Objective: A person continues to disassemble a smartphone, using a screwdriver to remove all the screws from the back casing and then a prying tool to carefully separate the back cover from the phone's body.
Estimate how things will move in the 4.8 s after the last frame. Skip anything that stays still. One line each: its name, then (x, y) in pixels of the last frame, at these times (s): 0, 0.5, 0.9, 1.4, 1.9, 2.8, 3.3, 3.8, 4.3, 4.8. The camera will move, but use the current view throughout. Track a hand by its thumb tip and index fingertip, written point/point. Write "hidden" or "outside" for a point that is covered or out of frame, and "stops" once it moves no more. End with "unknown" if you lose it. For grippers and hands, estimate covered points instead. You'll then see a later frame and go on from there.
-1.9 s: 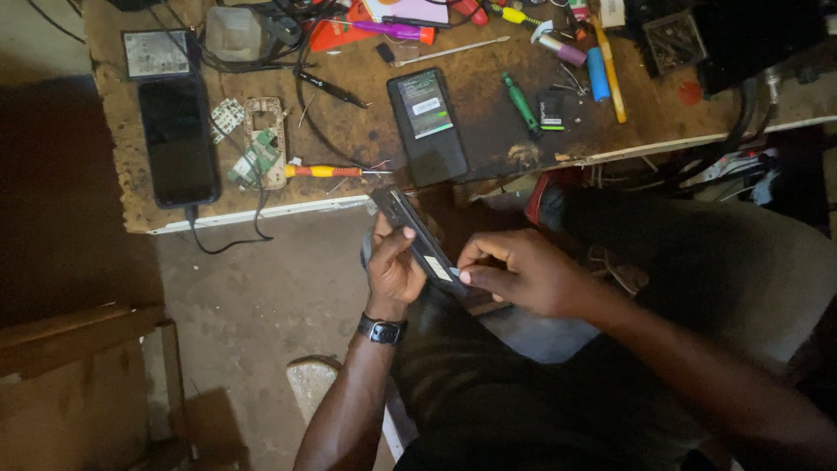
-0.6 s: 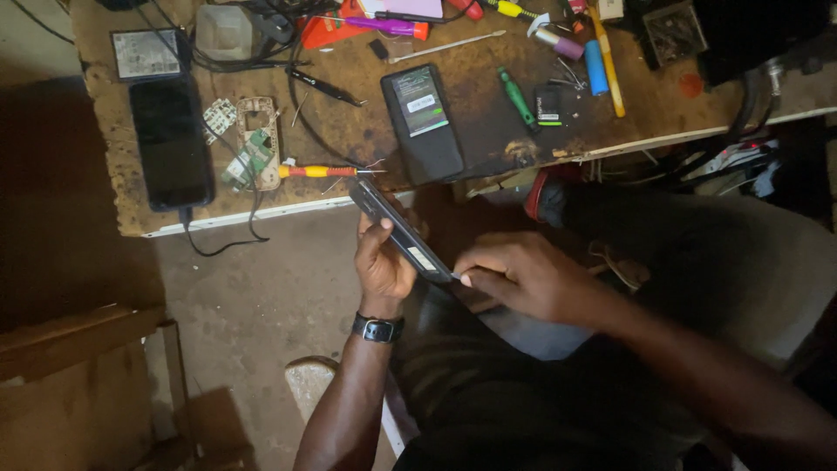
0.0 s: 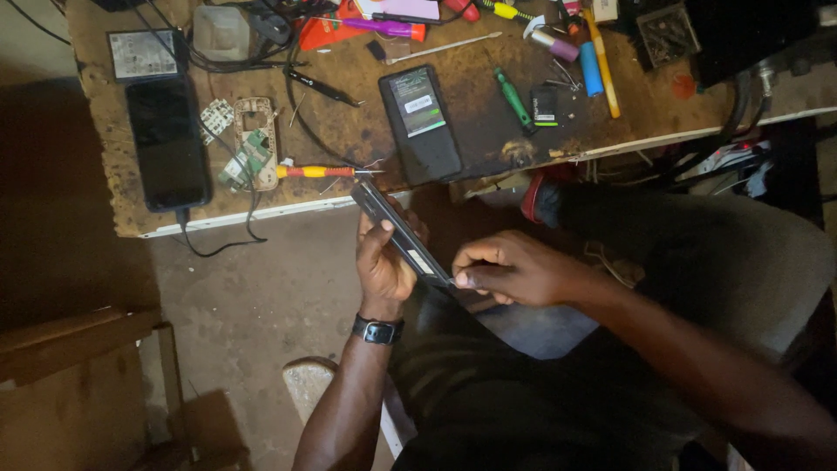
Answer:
left hand: (394, 225)/(379, 200) (400, 222)/(386, 208) (394, 217)/(382, 201) (384, 210)/(368, 186) (370, 208)/(390, 201) (458, 229)/(456, 215) (437, 232)/(421, 216) (448, 243)/(431, 236) (456, 245)/(439, 238) (441, 239)/(426, 237)
right hand: (457, 277)/(470, 290) (462, 283)/(460, 287) (470, 268)/(468, 272) (450, 269)/(444, 263) (506, 181)/(501, 174) (472, 240)/(474, 232) (498, 213)/(488, 214) (493, 223)/(482, 220) (495, 229)/(498, 234) (501, 214)/(493, 213)

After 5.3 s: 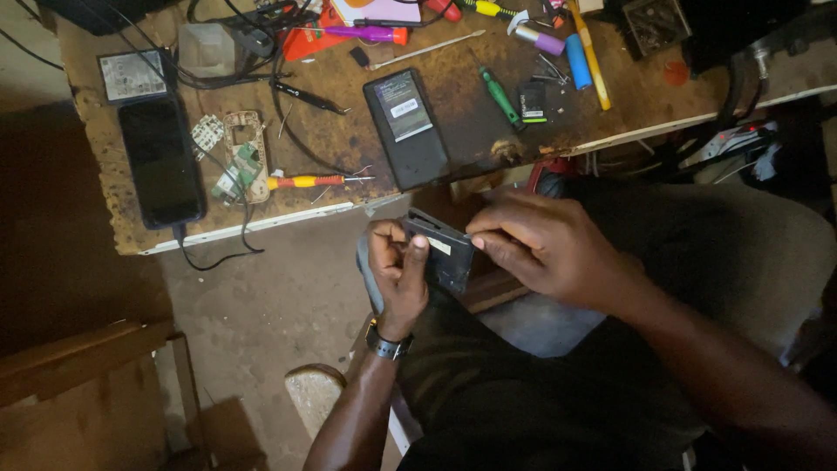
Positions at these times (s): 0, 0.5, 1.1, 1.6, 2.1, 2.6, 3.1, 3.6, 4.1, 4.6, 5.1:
left hand: (419, 237)/(407, 244) (423, 236)/(407, 244) (430, 229)/(415, 239) (420, 221)/(415, 226) (413, 218)/(411, 219) (416, 221)/(413, 220) (414, 222)/(410, 225) (416, 225)/(408, 231) (408, 217)/(404, 223) stops
right hand: (479, 235)/(463, 233) (481, 251)/(470, 250) (475, 240)/(465, 234) (470, 234)/(457, 224) (465, 241)/(452, 223) (456, 241)/(444, 223) (460, 239)/(450, 228) (457, 249)/(442, 250) (463, 232)/(452, 208) (453, 254)/(440, 236) (453, 251)/(446, 244)

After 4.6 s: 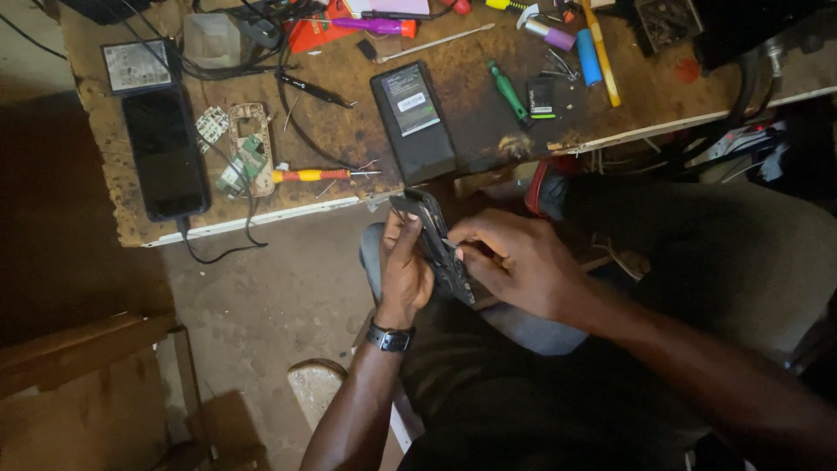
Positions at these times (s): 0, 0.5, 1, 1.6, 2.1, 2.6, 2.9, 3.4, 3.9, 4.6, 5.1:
left hand: (416, 214)/(412, 212) (419, 216)/(412, 216) (419, 214)/(413, 208) (404, 204)/(401, 208) (396, 211)/(392, 211) (368, 219)/(374, 215) (367, 218)/(374, 211) (411, 223)/(406, 201) (397, 236)/(397, 219) (395, 240)/(393, 227) (396, 251)/(394, 237)
right hand: (460, 249)/(447, 232) (460, 247)/(453, 240) (458, 244)/(452, 234) (461, 247)/(442, 234) (466, 263)/(455, 264) (457, 283)/(444, 278) (443, 286)/(435, 283) (452, 257)/(443, 253) (467, 259)/(459, 242) (459, 269)/(456, 255) (467, 273)/(451, 272)

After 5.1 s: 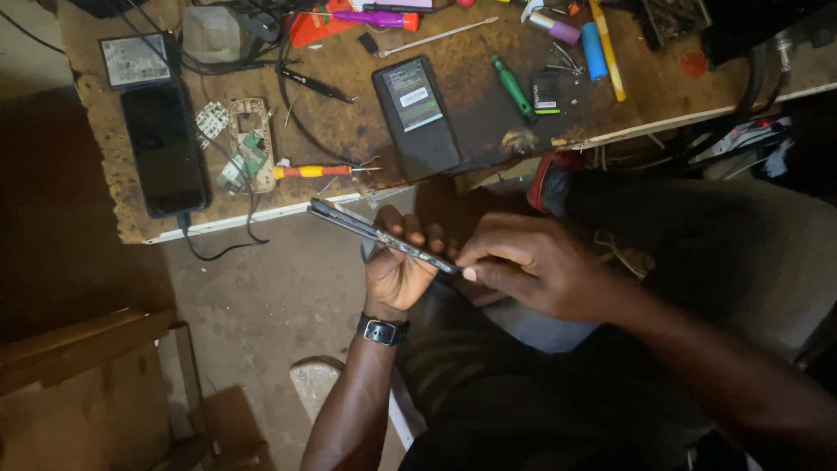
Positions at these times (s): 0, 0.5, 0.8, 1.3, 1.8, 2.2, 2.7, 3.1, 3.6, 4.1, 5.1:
left hand: (398, 247)/(397, 233) (404, 246)/(400, 233) (406, 247)/(402, 231) (411, 243)/(405, 232) (413, 244)/(408, 231) (413, 247)/(408, 232) (412, 246)/(408, 231) (414, 243)/(410, 229) (414, 239)/(408, 221) (416, 238)/(406, 218) (414, 231)/(407, 212)
right hand: (471, 269)/(455, 268) (475, 270)/(464, 275) (475, 272)/(475, 276) (469, 258)/(472, 269) (471, 268)/(478, 276) (475, 260)/(481, 279) (478, 265)/(477, 279) (474, 265)/(475, 280) (474, 257)/(471, 251) (476, 257)/(473, 248) (477, 244)/(478, 246)

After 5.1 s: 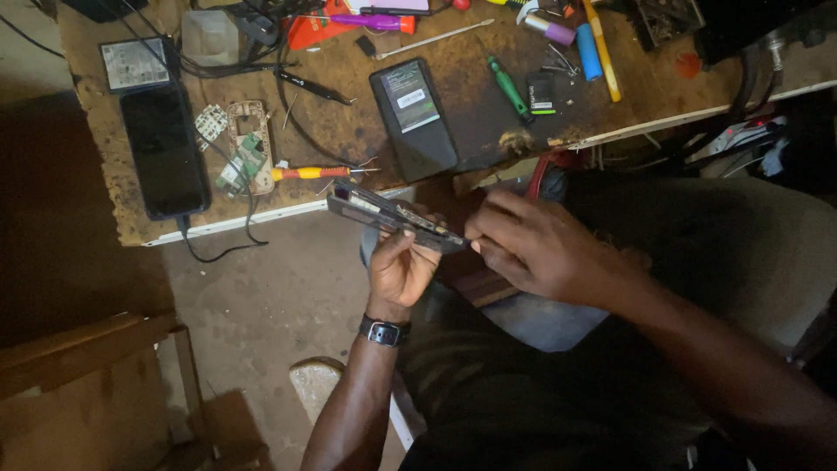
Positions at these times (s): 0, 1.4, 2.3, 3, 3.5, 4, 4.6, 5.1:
left hand: (412, 231)/(405, 212) (424, 256)/(498, 257) (396, 311)/(488, 274) (397, 305)/(482, 274) (395, 305)/(481, 271) (399, 306)/(484, 277) (399, 305)/(488, 270) (405, 302)/(490, 267)
right hand: (474, 243)/(475, 246) (497, 228)/(488, 223) (509, 262)/(490, 256) (499, 260)/(494, 255) (495, 256)/(487, 252) (512, 263)/(504, 270) (507, 255)/(484, 256) (505, 251)/(483, 257)

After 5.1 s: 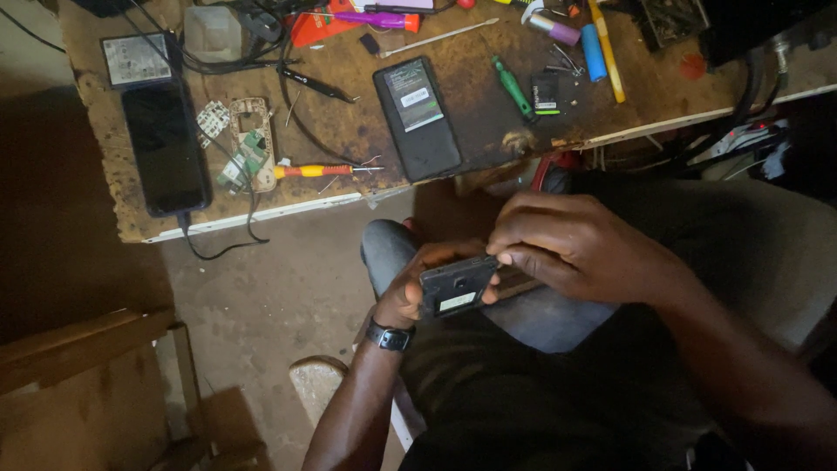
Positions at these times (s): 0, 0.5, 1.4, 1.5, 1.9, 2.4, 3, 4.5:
left hand: (405, 301)/(491, 266) (414, 319)/(492, 262) (421, 316)/(495, 267) (421, 319)/(496, 268) (419, 317)/(492, 268) (430, 313)/(493, 266) (409, 265)/(480, 240) (349, 211)/(418, 188)
right hand: (507, 251)/(485, 256) (505, 262)/(485, 259) (500, 275)/(488, 275) (502, 277)/(487, 275) (496, 281)/(481, 278) (496, 278)/(477, 283) (494, 229)/(475, 214) (425, 305)/(431, 281)

